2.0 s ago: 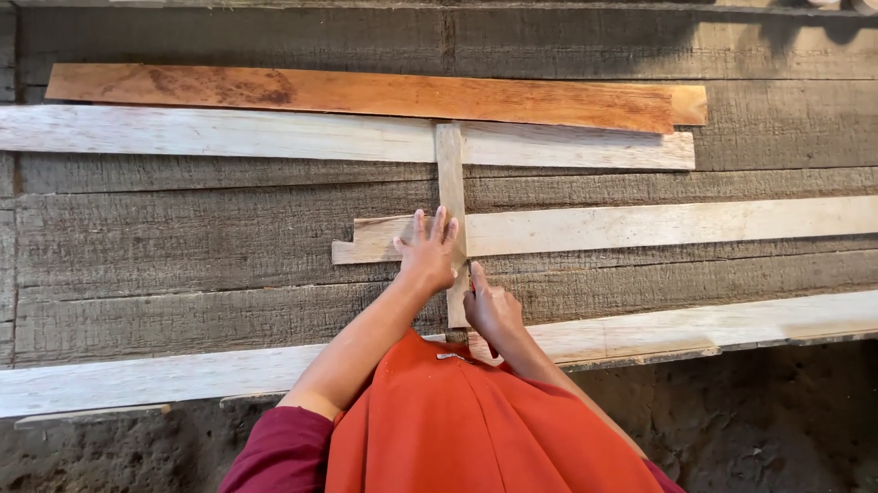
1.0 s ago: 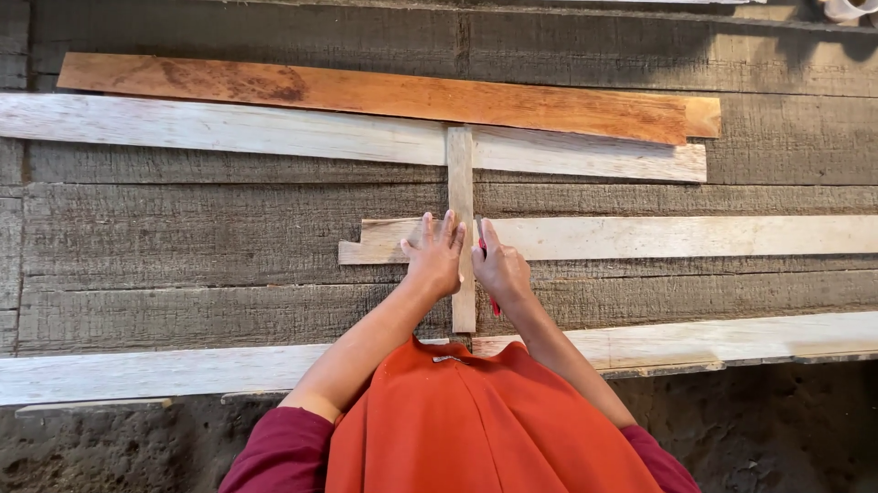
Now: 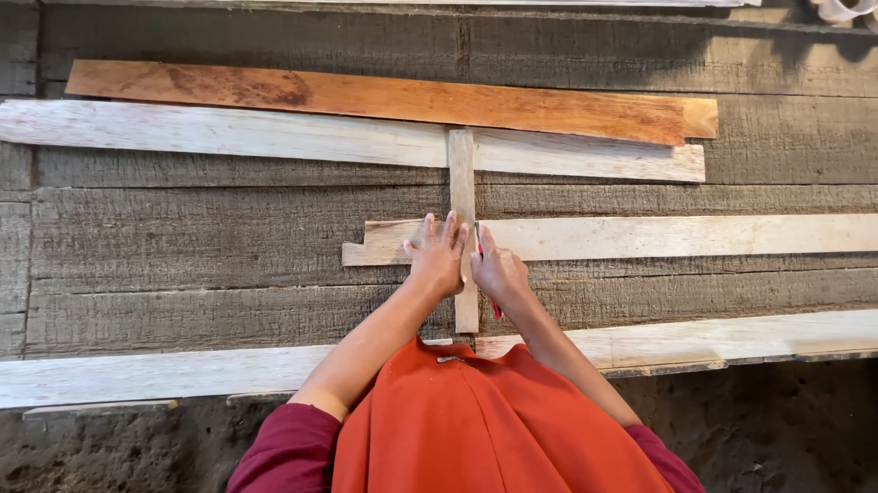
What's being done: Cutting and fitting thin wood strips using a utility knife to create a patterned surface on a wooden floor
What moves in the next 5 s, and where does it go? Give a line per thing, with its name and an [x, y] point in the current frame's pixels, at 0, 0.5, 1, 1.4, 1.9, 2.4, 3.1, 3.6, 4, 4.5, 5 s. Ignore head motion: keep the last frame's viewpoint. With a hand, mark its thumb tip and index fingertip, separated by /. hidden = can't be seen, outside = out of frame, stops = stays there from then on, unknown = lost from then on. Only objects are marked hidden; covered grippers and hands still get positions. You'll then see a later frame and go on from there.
red utility knife: [483, 260] [485, 293] [484, 254] [483, 260] [485, 293] [493, 261] [485, 284] [505, 296] [478, 264] [513, 260] [509, 262]
narrow wooden straightedge: [464, 230] [463, 230] [464, 231] [465, 231] [465, 230] [465, 230] [466, 230] [464, 233] [461, 231] [489, 199] [529, 190]
short notched wood piece: [403, 244] [403, 244] [403, 244] [403, 244] [403, 244] [403, 244] [403, 244] [403, 244] [404, 247] [409, 254] [436, 262]
left hand: [460, 283]/[463, 231] [462, 280]/[464, 230] [461, 282]/[461, 232] [461, 283]/[463, 233] [464, 281]/[464, 232] [462, 282]/[463, 233] [462, 281]/[464, 233] [462, 284]/[464, 235] [429, 262]/[441, 221] [426, 238]/[434, 226] [426, 222]/[442, 214]
right hand: [470, 259]/[479, 233] [476, 300]/[486, 271] [474, 250]/[485, 224] [473, 257]/[482, 233] [475, 298]/[484, 272] [480, 249]/[489, 223] [477, 276]/[486, 253] [486, 290]/[495, 275] [454, 287]/[482, 267] [493, 258]/[500, 259] [481, 262]/[495, 246]

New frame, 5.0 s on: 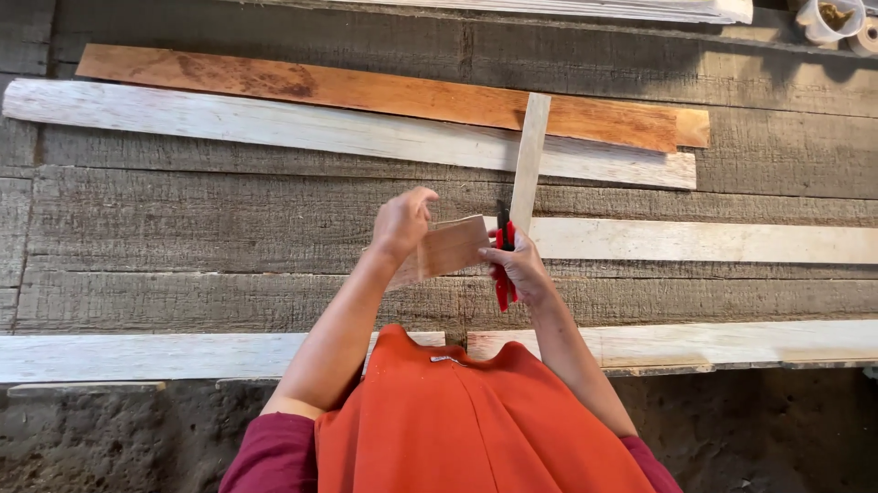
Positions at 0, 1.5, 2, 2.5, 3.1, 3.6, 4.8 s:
red utility knife: [503, 255] [504, 256] [499, 262] [508, 263] [491, 275] [496, 285] [486, 298]
short notched wood piece: [432, 252] [405, 262] [407, 276] [412, 289] [413, 271] [409, 286] [404, 313]
thin wood sliver: hidden [436, 194] [495, 192] stops
left hand: [424, 214]/[439, 206] [447, 256]/[458, 254] [442, 263]/[452, 255] [436, 270]/[442, 259] [405, 291]/[387, 251] [422, 314]/[417, 257] [417, 343]/[410, 286]
right hand: [476, 254]/[490, 240] [480, 246]/[496, 239] [473, 260]/[486, 249] [484, 258]/[499, 254] [472, 279]/[482, 269] [478, 287]/[487, 278] [477, 311]/[481, 295]

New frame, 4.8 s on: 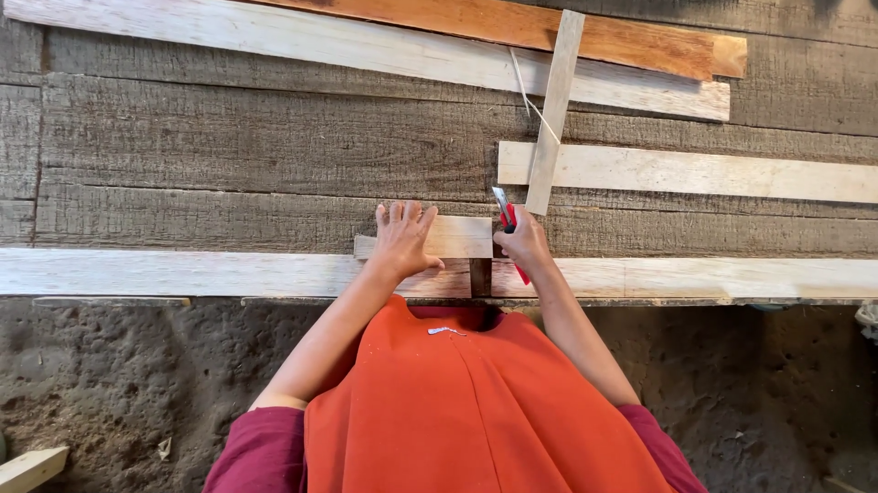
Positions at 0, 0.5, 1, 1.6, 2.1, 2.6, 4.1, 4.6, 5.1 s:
red utility knife: [509, 227] [508, 227] [508, 225] [506, 220] [548, 185] [518, 216] [507, 236] [506, 245] [506, 246]
narrow wooden straightedge: [554, 112] [554, 112] [554, 112] [554, 112] [556, 109] [537, 122] [454, 176] stops
left hand: [439, 268]/[432, 212] [438, 265]/[433, 215] [448, 261]/[434, 217] [446, 252]/[446, 223] [436, 250]/[449, 230] [434, 243]/[451, 219] [444, 265]/[453, 220] stops
right hand: [500, 239]/[503, 224] [500, 238]/[503, 224] [494, 239]/[504, 226] [493, 237]/[503, 222] [528, 201]/[554, 187] [493, 202]/[512, 203] [497, 216]/[497, 222] [499, 224]/[499, 230] [501, 227]/[497, 230]

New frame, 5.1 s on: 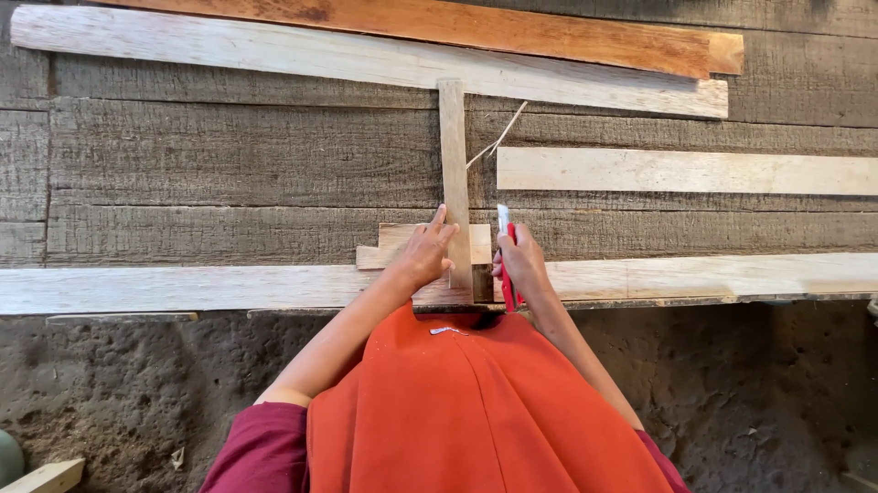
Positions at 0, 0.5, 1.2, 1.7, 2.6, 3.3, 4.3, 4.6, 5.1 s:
red utility knife: [508, 255] [493, 257] [478, 250] [476, 251] [478, 278] [477, 245] [477, 280] [483, 250] [477, 247]
left hand: [449, 272]/[455, 230] [450, 276]/[454, 233] [451, 269]/[456, 228] [449, 266]/[458, 229] [453, 260]/[456, 227] stops
right hand: [502, 237]/[498, 239] [482, 244]/[491, 249] [473, 250]/[481, 250] [467, 257]/[475, 256] [477, 292]/[482, 291] [473, 249]/[480, 250] [472, 297]/[483, 295] [479, 255]/[487, 257] [472, 247]/[480, 247]

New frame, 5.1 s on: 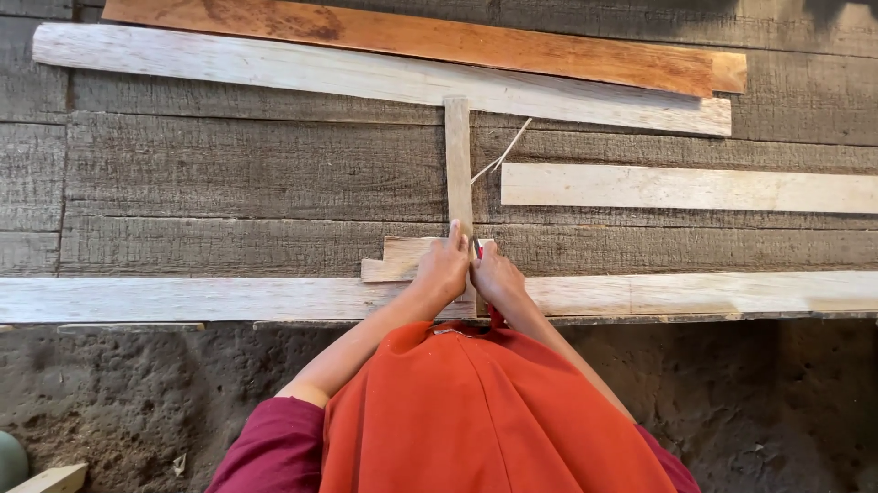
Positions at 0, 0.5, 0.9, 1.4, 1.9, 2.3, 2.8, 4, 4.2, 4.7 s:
red utility knife: [480, 262] [479, 277] [482, 296] [479, 261] [478, 262] [478, 285] [488, 291] [478, 285] [477, 284] [479, 292]
right hand: [475, 262]/[483, 261] [474, 288]/[483, 286] [481, 308]/[489, 309] [475, 264]/[481, 264] [474, 269]/[481, 267] [477, 298]/[484, 296] [487, 301]/[491, 302] [480, 301]/[483, 300] [479, 300]/[482, 299] [482, 311]/[483, 309]

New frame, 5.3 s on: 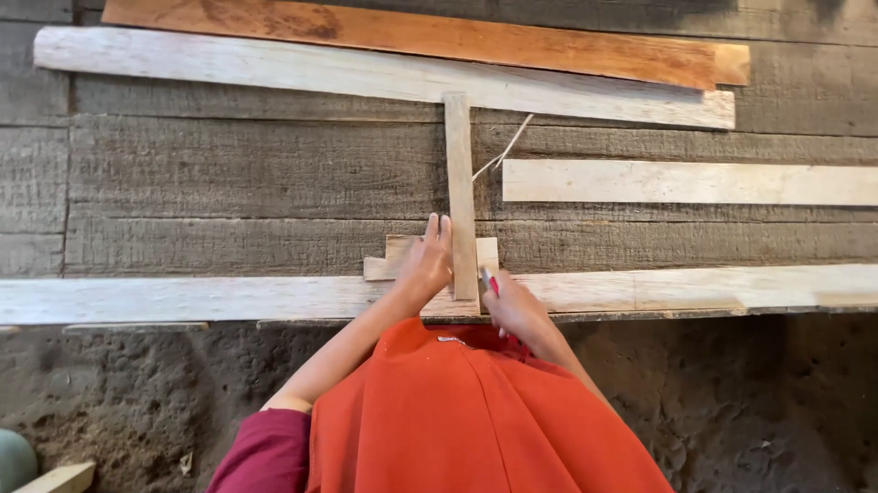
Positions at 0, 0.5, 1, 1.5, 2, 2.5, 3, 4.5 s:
red utility knife: [494, 293] [488, 257] [515, 218] [498, 234] [512, 237] [505, 242] [513, 248] [497, 268]
narrow wooden straightedge: [461, 196] [455, 197] [524, 143] stops
short notched wood piece: [421, 259] [421, 258] [425, 224] stops
small rectangular wood piece: hidden hidden [488, 257] [488, 258] [490, 265] [489, 274] [489, 275] [488, 294]
left hand: [436, 266]/[444, 220] [445, 252]/[441, 241] [444, 231]/[446, 221] [460, 289]/[462, 274] [461, 285]/[467, 262] [471, 296]/[475, 251] [463, 291]/[477, 248] [480, 310]/[478, 274]
right hand: [483, 295]/[484, 299] [471, 253]/[476, 246] [506, 240]/[509, 229] [487, 255]/[491, 243] [496, 262]/[499, 251] [489, 270]/[489, 256] [492, 267]/[494, 253] [499, 289]/[494, 271]

